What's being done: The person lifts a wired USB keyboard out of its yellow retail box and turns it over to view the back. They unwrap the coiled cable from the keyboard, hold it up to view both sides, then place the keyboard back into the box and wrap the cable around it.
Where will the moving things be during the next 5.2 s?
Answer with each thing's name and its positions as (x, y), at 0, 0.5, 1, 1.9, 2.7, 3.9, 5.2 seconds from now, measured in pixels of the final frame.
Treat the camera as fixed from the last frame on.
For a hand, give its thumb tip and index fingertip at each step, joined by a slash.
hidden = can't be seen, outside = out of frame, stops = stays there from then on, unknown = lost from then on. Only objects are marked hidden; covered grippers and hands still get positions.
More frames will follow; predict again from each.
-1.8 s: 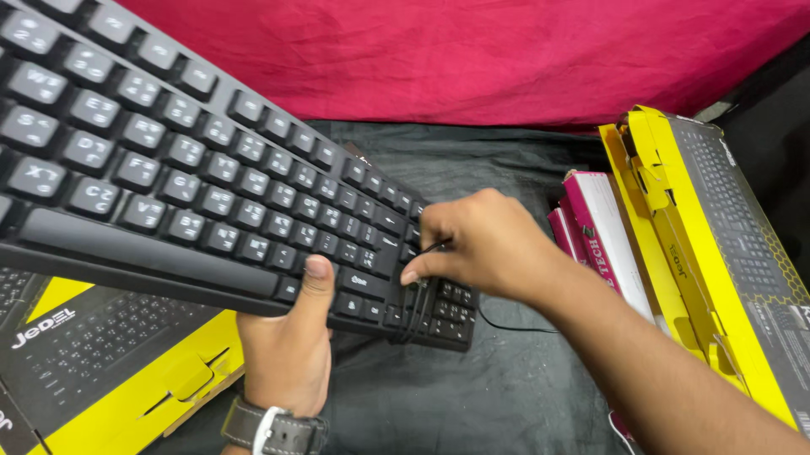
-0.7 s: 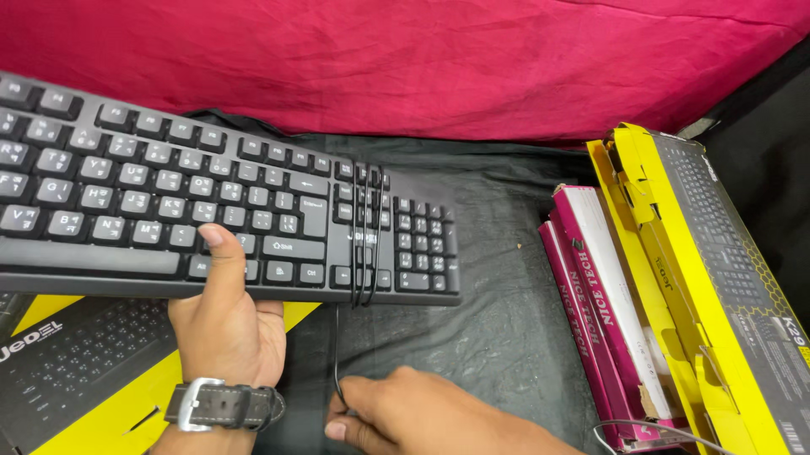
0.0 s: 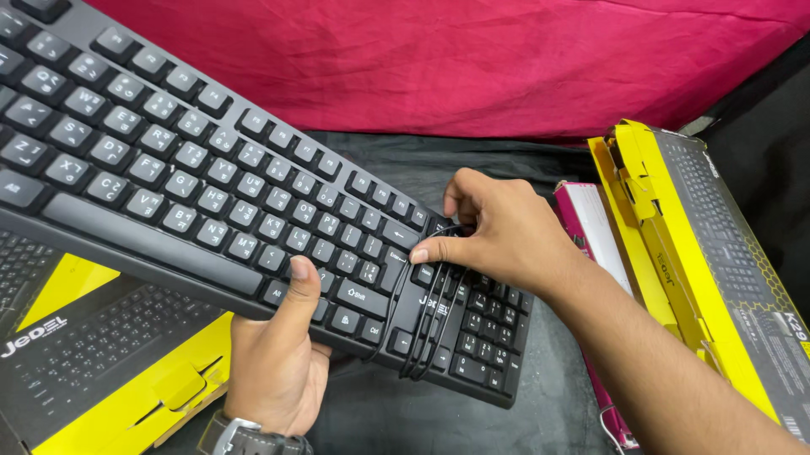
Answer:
black wired USB keyboard: (259, 215) (286, 195) (254, 259) (253, 321) (283, 270) (246, 246) (281, 203)
left hand: (305, 268)/(304, 234) (299, 237)/(298, 208) (292, 250)/(317, 240) (303, 323)/(320, 319) (296, 278)/(318, 279) (292, 265)/(302, 271) (322, 222)/(345, 217)
right hand: (419, 258)/(458, 221) (425, 254)/(418, 243) (386, 311)/(384, 265) (391, 344)/(367, 321) (390, 308)/(408, 256) (403, 276)/(443, 224) (452, 233)/(463, 229)

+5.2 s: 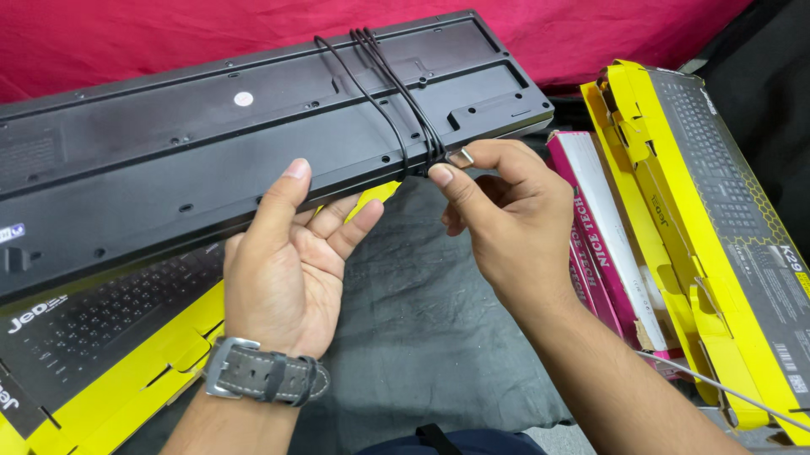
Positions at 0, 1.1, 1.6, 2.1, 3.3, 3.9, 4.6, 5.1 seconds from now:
black wired USB keyboard: (247, 149) (243, 223) (210, 274) (221, 251) (228, 254) (218, 246) (202, 241) (209, 224)
left hand: (294, 168)/(319, 163) (255, 247)/(278, 238) (277, 294)/(265, 337) (333, 256)/(313, 266) (336, 271)/(325, 267) (330, 242)/(326, 249) (304, 215)/(292, 199) (295, 250)/(304, 176)
right hand: (435, 174)/(446, 170) (420, 249)/(412, 249) (382, 246)/(380, 264) (389, 251)/(402, 279) (395, 266)/(393, 274) (397, 255)/(393, 256) (376, 222)/(387, 235) (404, 221)/(390, 212)

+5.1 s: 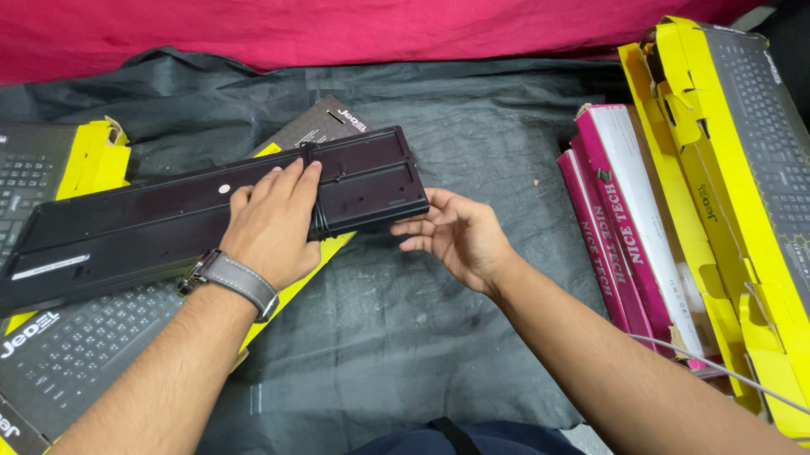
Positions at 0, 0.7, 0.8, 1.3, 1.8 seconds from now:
black wired USB keyboard: (218, 219) (226, 227) (227, 228) (219, 251) (225, 252)
left hand: (307, 244)/(314, 166) (321, 240)/(318, 164) (326, 248)/(322, 167) (348, 249)/(334, 243) (326, 281)/(326, 216)
right hand: (421, 215)/(406, 203) (362, 241)/(365, 228) (362, 242)/(366, 228) (386, 245)/(390, 245) (397, 271)/(396, 261)

